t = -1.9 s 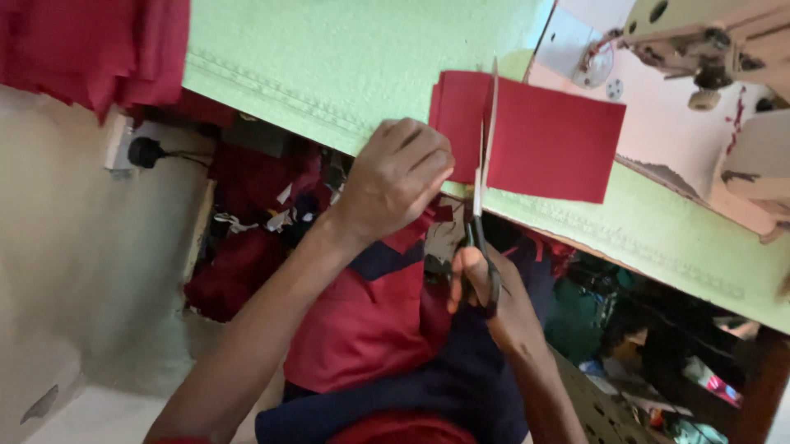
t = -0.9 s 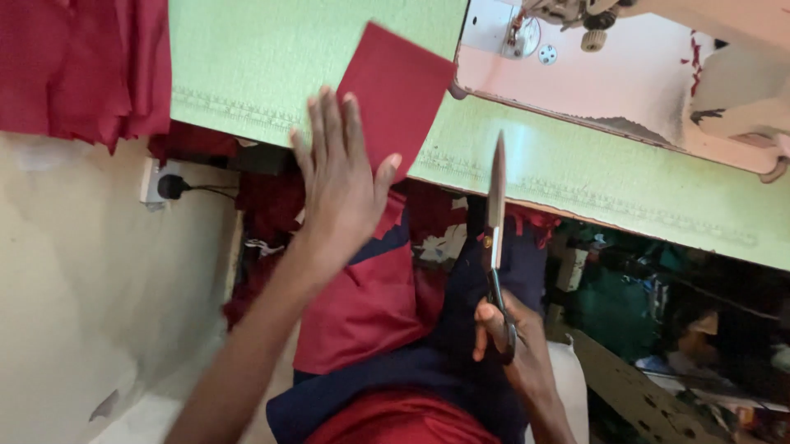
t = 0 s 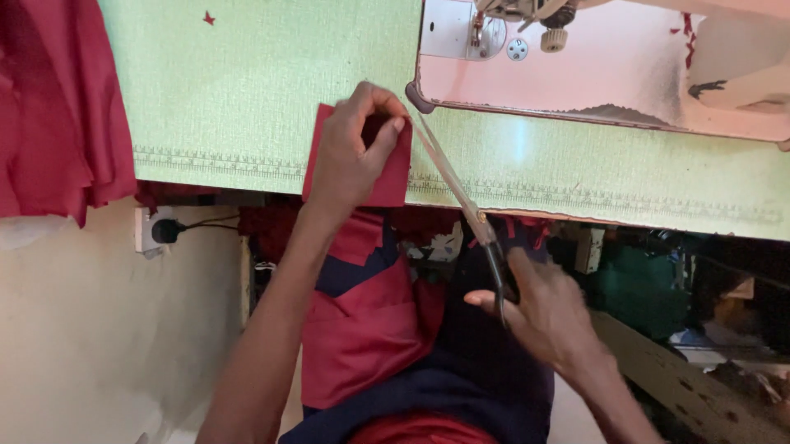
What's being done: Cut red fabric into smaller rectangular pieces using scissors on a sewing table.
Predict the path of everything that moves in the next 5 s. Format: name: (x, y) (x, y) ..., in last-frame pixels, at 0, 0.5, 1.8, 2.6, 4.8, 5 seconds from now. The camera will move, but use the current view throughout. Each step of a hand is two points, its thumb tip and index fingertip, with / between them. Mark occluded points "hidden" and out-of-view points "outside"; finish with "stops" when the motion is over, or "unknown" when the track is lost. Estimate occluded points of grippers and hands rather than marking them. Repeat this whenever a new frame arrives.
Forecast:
black-handled scissors: (483, 232) (484, 213) (671, 94) stops
red fabric piece: (377, 166) (385, 167) (380, 120) hidden hidden hidden
red fabric strip: (360, 335) (360, 335) (360, 335) (360, 335) (394, 206) (376, 179)
left hand: (399, 116)/(397, 114) (404, 121)/(376, 75) (328, 136)/(323, 120) (244, 143)/(245, 131) (389, 85)/(370, 29) (392, 312)/(379, 228)
right hand: (470, 299)/(516, 278) (480, 278)/(526, 277) (382, 50)/(381, 55) (413, 153)/(412, 150) (430, 313)/(436, 267) (421, 307)/(413, 285)

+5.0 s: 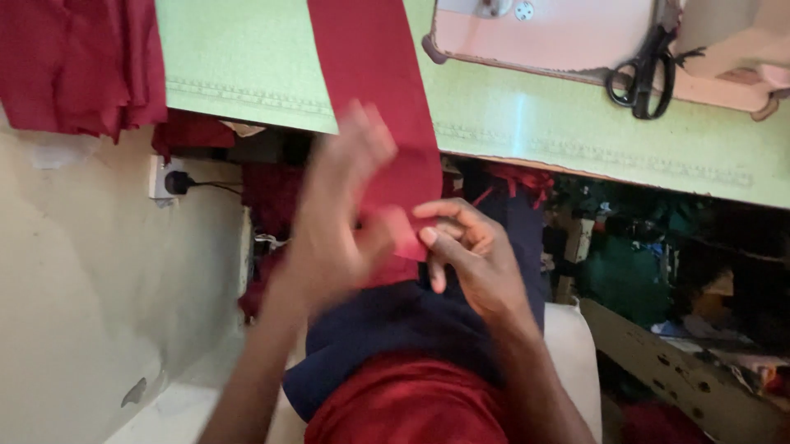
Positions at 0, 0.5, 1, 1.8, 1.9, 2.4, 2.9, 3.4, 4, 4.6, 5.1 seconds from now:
black-handled scissors: (654, 49) (654, 49) (654, 49) (654, 49) (654, 49) (654, 49) (654, 49) (654, 49) (654, 49) (654, 49) (625, 120)
red fabric strip: (389, 105) (338, 102) (363, 60) (368, 62) (368, 73) (381, 49) (371, 48) (359, 57) (358, 63) (411, 71) (445, 81)
left hand: (399, 215)/(392, 137) (383, 204)/(401, 194) outside (392, 21)/outside (399, 47)/outside (407, 8)/outside (322, 79)/(317, 67) (290, 78)/(295, 70) (290, 93)/(299, 81) (373, 114)/(369, 112) (412, 128)/(408, 129)
right hand: (422, 233)/(416, 217) (417, 169)/(412, 127) (409, 146)/(427, 126) (393, 154)/(413, 113) (356, 198)/(380, 129) (376, 190)/(380, 133) (492, 118)/(460, 104) (481, 116)/(442, 110) (482, 118)/(450, 114) (552, 112)/(536, 96) (627, 142)/(595, 195)

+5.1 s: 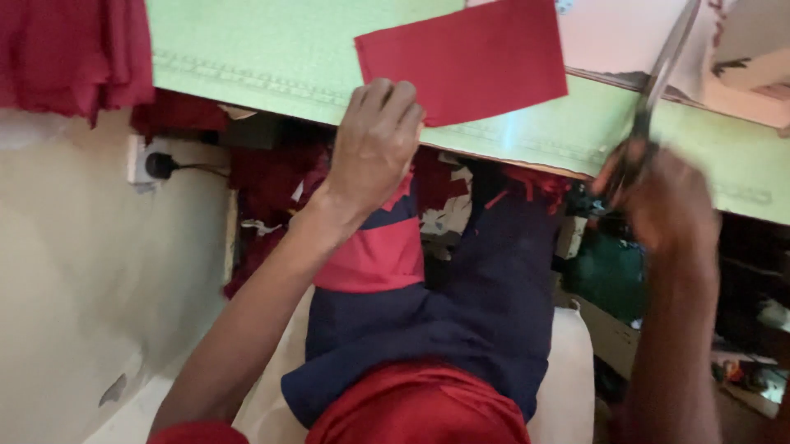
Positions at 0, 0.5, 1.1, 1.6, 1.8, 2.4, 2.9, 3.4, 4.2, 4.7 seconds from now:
black-handled scissors: (643, 117) (462, 221) (455, 199) (424, 168) (424, 176) (399, 140) (478, 173) (495, 167) (508, 130) (514, 115)
red fabric strip: (463, 62) (470, 63) (469, 57) (463, 60) (455, 65) (461, 66) (490, 51) (375, 48) (404, 78) (410, 84)
left hand: (418, 110)/(414, 111) (429, 121)/(424, 117) (409, 101)/(398, 104) (402, 109)/(389, 105) (398, 110)/(387, 112) (401, 117)/(392, 117) (476, 67)/outside (387, 36)/outside (427, 22)/outside (432, 31)/outside
right hand: (636, 138)/(598, 191) (469, 283)/(472, 304) (465, 267)/(473, 284) (446, 234)/(461, 269) (447, 237)/(466, 266) (436, 200)/(459, 234) (499, 230)/(488, 260) (491, 237)/(489, 262) (481, 237)/(532, 220) (487, 219)/(534, 206)

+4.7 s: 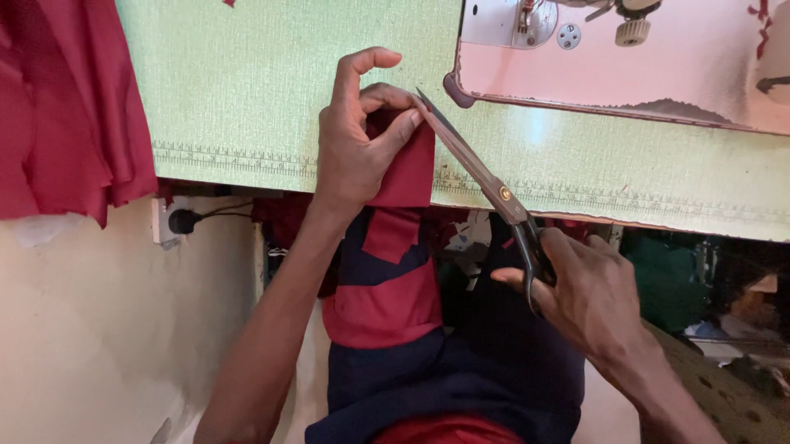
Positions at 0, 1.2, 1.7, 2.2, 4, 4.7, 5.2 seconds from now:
black-handled scissors: (509, 202) (699, 119) stops
red fabric strip: (401, 166) (344, 102) outside hidden hidden hidden hidden
red fabric strip: (383, 308) (383, 308) (383, 308) (383, 308) (379, 204) (364, 158) (333, 196)
left hand: (419, 112)/(395, 64) (356, 163)/(350, 154) outside (221, 83)/(225, 63) (394, 47)/outside (420, 280)/(389, 182) (368, 305)/(384, 287)
right hand: (499, 276)/(549, 259) (368, 168)/(365, 167) outside (424, 113)/(430, 118) (447, 294)/(447, 305) (432, 283)/(434, 245) (411, 215)/(402, 181)

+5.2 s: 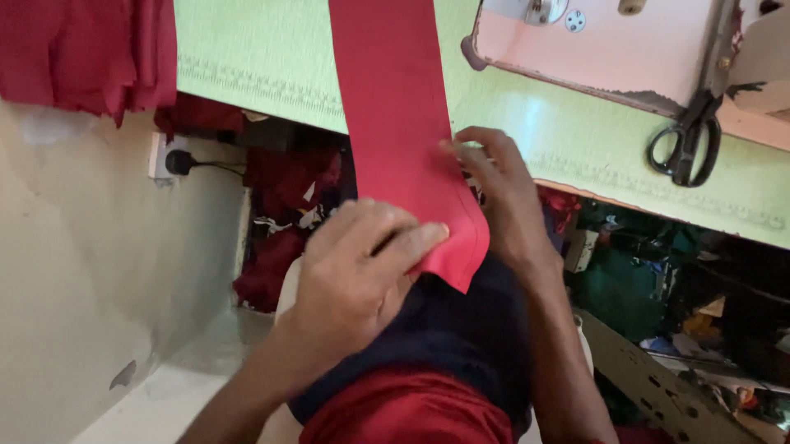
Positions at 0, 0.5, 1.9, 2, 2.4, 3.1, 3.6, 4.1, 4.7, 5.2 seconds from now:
black-handled scissors: (706, 99) (706, 99) (706, 99) (706, 99) (706, 99) (706, 99) (706, 99) (706, 99) (706, 99) (732, 127)
red fabric strip: (401, 136) (415, 81) (428, 90) (436, 84) (460, 65) (431, 76) (424, 84) (423, 82) (427, 87) (505, 105)
left hand: (424, 239)/(436, 227) outside (463, 53)/outside (468, 35)/outside (448, 19)/outside (342, 67)/(350, 63) (340, 72)/(349, 74) (336, 78)/(347, 79) (343, 89)/(338, 91) (448, 132)/(451, 145)
right hand: (444, 184)/(442, 149) (443, 174)/(457, 164) (406, 204)/(446, 142) (421, 190)/(459, 130) (463, 176)/(465, 135) (518, 140)/(488, 126) (532, 139)/(489, 126) (529, 141)/(489, 131) (528, 144)/(492, 135) (683, 161)/(725, 141)

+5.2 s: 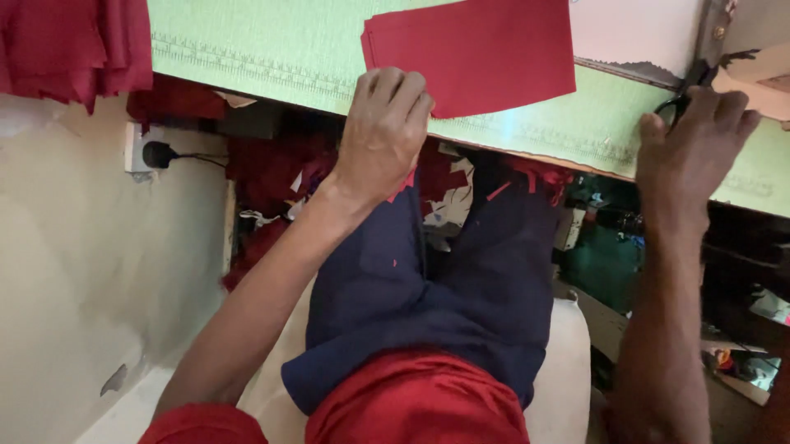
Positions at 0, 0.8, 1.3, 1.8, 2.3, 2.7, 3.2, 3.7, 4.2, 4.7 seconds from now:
black-handled scissors: (701, 76) (482, 237) (461, 196) (453, 188) (437, 168) (430, 144) (487, 190) (518, 189) (499, 167) (519, 137)
red fabric strip: (472, 55) (486, 59) (480, 55) (470, 53) (465, 60) (472, 62) (512, 44) (392, 37) (391, 82) (434, 75)
left hand: (417, 93)/(420, 107) (437, 102)/(430, 105) (413, 99)/(408, 102) (406, 101)/(400, 107) (406, 111)/(399, 114) (410, 120)/(403, 123) (486, 61)/outside (400, 35)/outside outside (458, 20)/outside
right hand: (654, 118)/(695, 94) (493, 302)/(482, 311) (465, 266)/(469, 275) (462, 257)/(471, 276) (448, 236)/(459, 261) (443, 199)/(454, 231) (489, 249)/(481, 265) (501, 252)/(498, 272) (485, 243)/(491, 260) (494, 231)/(545, 217)

